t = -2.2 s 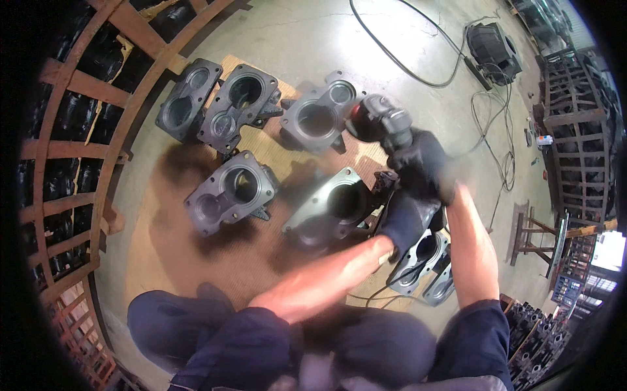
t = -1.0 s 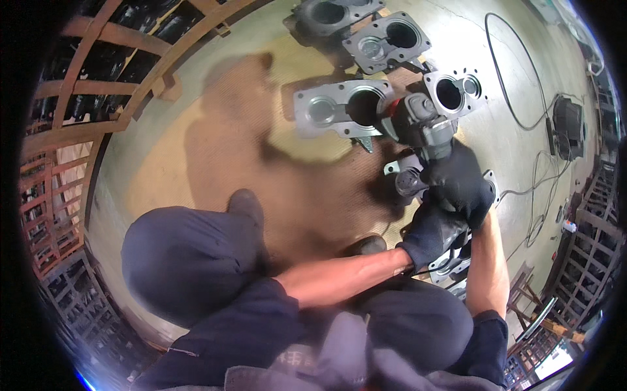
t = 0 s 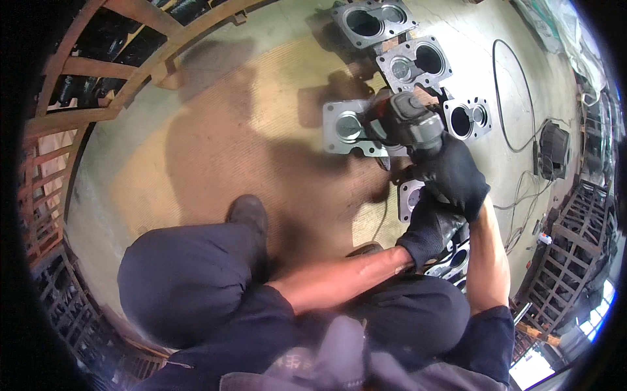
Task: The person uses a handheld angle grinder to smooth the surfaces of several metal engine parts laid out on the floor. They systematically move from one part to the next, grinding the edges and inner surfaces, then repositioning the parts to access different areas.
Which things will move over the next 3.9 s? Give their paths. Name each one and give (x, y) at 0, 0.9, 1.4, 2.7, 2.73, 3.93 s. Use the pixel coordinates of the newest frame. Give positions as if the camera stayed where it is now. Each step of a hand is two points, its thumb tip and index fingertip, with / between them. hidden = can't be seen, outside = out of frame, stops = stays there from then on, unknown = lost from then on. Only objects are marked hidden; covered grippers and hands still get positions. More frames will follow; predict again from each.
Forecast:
black and grey angle grinder: (422, 137) (407, 136) (414, 136) (435, 138) (441, 140) (367, 165)
left hand: (461, 211)/(459, 193) (452, 209)/(447, 185) (457, 213)/(452, 189) (462, 212)/(462, 198) (463, 214)/(466, 200) (422, 235)/(420, 223)
right hand: (422, 167)/(422, 143) (396, 174)/(402, 146) (404, 174)/(406, 147) (427, 166)/(429, 145) (431, 166)/(433, 147) (374, 203)/(384, 173)

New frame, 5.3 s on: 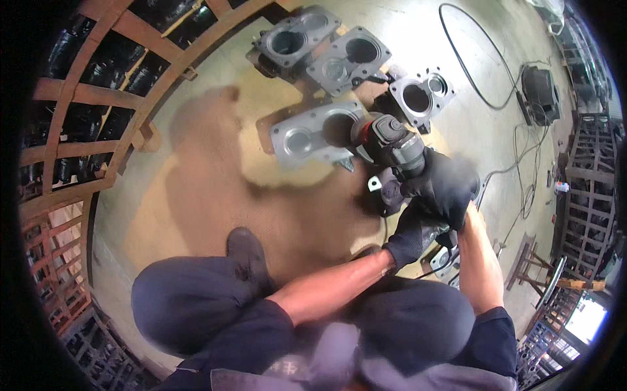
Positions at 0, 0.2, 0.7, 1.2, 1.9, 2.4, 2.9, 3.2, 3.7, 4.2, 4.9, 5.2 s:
black and grey angle grinder: (408, 158) (395, 132) (391, 109) (415, 62) (414, 104) (399, 116) (394, 113) (399, 118) (377, 109) (371, 96) (363, 99) (378, 73)
left hand: (445, 222)/(443, 207) (441, 201)/(442, 198) (440, 181)/(438, 173) (441, 142)/(445, 132) (452, 183)/(454, 183) (438, 191)/(439, 199) (440, 185)/(441, 188) (445, 190)/(444, 192) (429, 183)/(427, 185) (427, 168)/(426, 168) (424, 162)/(425, 159) (427, 145)/(432, 140)
right hand: (406, 186)/(408, 166) (398, 159)/(399, 141) (390, 129)/(393, 116) (412, 94)/(407, 82) (411, 128)/(414, 117) (392, 142)/(400, 120) (392, 142)/(399, 118) (395, 147)/(401, 122) (382, 137)/(385, 113) (376, 122)/(377, 101) (368, 120)/(365, 95) (368, 88)/(378, 81)

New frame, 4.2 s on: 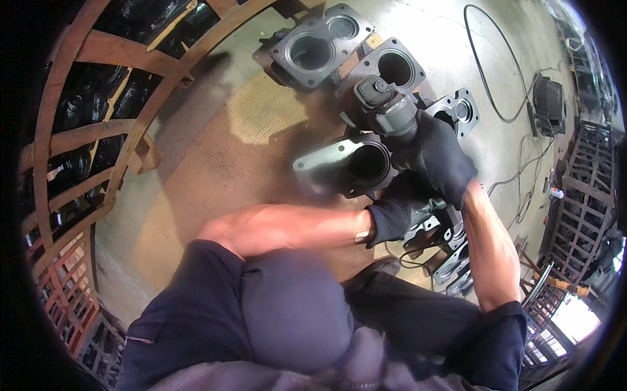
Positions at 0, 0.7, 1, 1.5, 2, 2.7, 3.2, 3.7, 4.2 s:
black and grey angle grinder: (397, 122) (388, 125) (407, 96) (418, 90) (423, 78) (401, 99) (435, 99) (417, 107) (427, 97)
left hand: (444, 203)/(442, 199) (442, 197)/(443, 192) (446, 177)/(451, 170) (456, 170)/(461, 162) (454, 160)/(459, 153) (441, 177)/(450, 173) (476, 166)/(477, 158) (451, 183)/(456, 171) (469, 172)/(473, 163)
right hand: (402, 157)/(404, 130) (394, 154)/(392, 122) (400, 122)/(407, 109) (409, 115)/(419, 105) (410, 104)/(416, 95) (397, 125)/(404, 109) (430, 124)/(427, 108) (414, 140)/(414, 118) (431, 127)/(426, 107)

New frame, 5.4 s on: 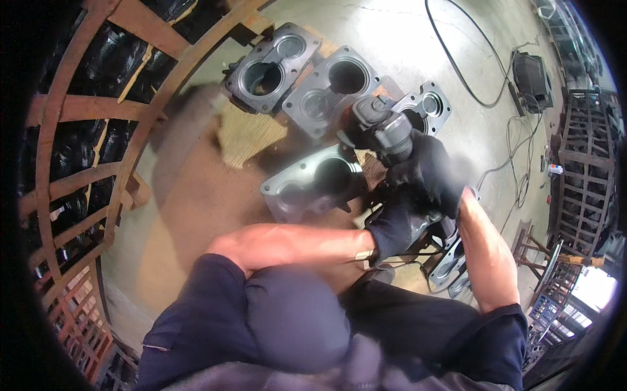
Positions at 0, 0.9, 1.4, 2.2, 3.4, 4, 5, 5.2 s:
black and grey angle grinder: (393, 139) (393, 93) (393, 94) (349, 111) (350, 90) (352, 85) (376, 58) (363, 82)
left hand: (441, 208)/(445, 203) (431, 166)/(435, 158) (423, 162)/(431, 156) (413, 179)/(419, 167) (409, 148)/(412, 137) (425, 153)/(428, 137) (430, 130)/(435, 122) (426, 143)/(430, 133)
right hand: (398, 170)/(398, 145) (381, 127)/(384, 107) (381, 122)/(390, 105) (355, 142)/(354, 118) (354, 114)/(356, 99) (349, 115)/(355, 104) (386, 98)/(388, 80) (368, 116)/(369, 98)

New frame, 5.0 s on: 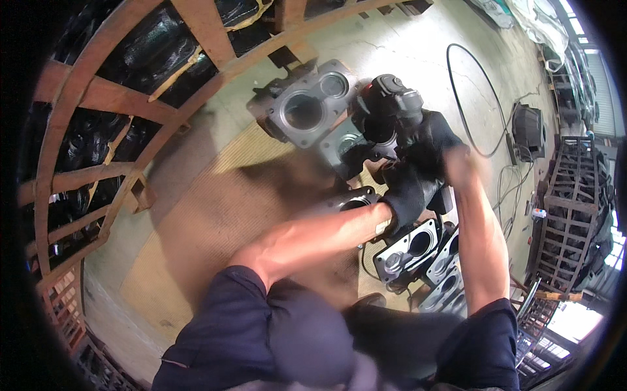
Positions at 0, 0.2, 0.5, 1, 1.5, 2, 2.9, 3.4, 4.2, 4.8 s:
black and grey angle grinder: (407, 112) (391, 132) (407, 112) (406, 113) (400, 124) (371, 148) (351, 146) (345, 136) (351, 87) (368, 85)
left hand: (440, 183)/(445, 176) (436, 194)/(441, 186) (445, 213)/(445, 185) (450, 206)/(446, 183) (447, 211)/(444, 194) (428, 243)/(426, 230) (411, 223)/(412, 212) (408, 210)/(410, 196) (400, 154)/(403, 149) (413, 155)/(416, 148)
right hand: (412, 153)/(415, 136) (393, 166)/(394, 148) (413, 153)/(414, 136) (405, 151)/(405, 136) (395, 160)/(397, 146) (378, 180)/(378, 160) (359, 177)/(357, 156) (355, 165)/(355, 146) (359, 116)/(354, 105) (372, 115)/(371, 102)

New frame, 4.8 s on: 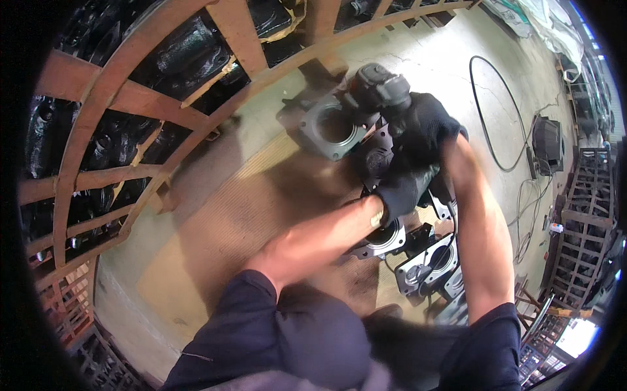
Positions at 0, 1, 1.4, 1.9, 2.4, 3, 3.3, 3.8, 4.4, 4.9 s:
black and grey angle grinder: (393, 101) (386, 122) (362, 136) (368, 127) (376, 155) (425, 130) (408, 154) (417, 133) (475, 145) (436, 175)
grey cast metal engine part: (339, 117) (339, 117) (339, 117) (339, 117) (339, 117) (339, 117) (339, 117) (339, 117) (340, 118) (288, 137)
left hand: (435, 170)/(437, 163) (424, 179)/(428, 171) (416, 203)/(421, 189) (421, 196)/(424, 177) (428, 218)/(428, 209) (455, 206)/(457, 198) (450, 235)/(454, 225) (460, 203)/(463, 197) (325, 119)/(311, 96) (292, 150)/(275, 140)
right hand: (396, 131)/(396, 117) (386, 153)/(386, 135) (363, 162)/(366, 146) (375, 154)/(377, 148) (382, 180)/(381, 166) (417, 166)/(418, 149) (406, 183)/(408, 168) (410, 165)/(414, 155) (462, 161)/(459, 161) (417, 208)/(421, 186)

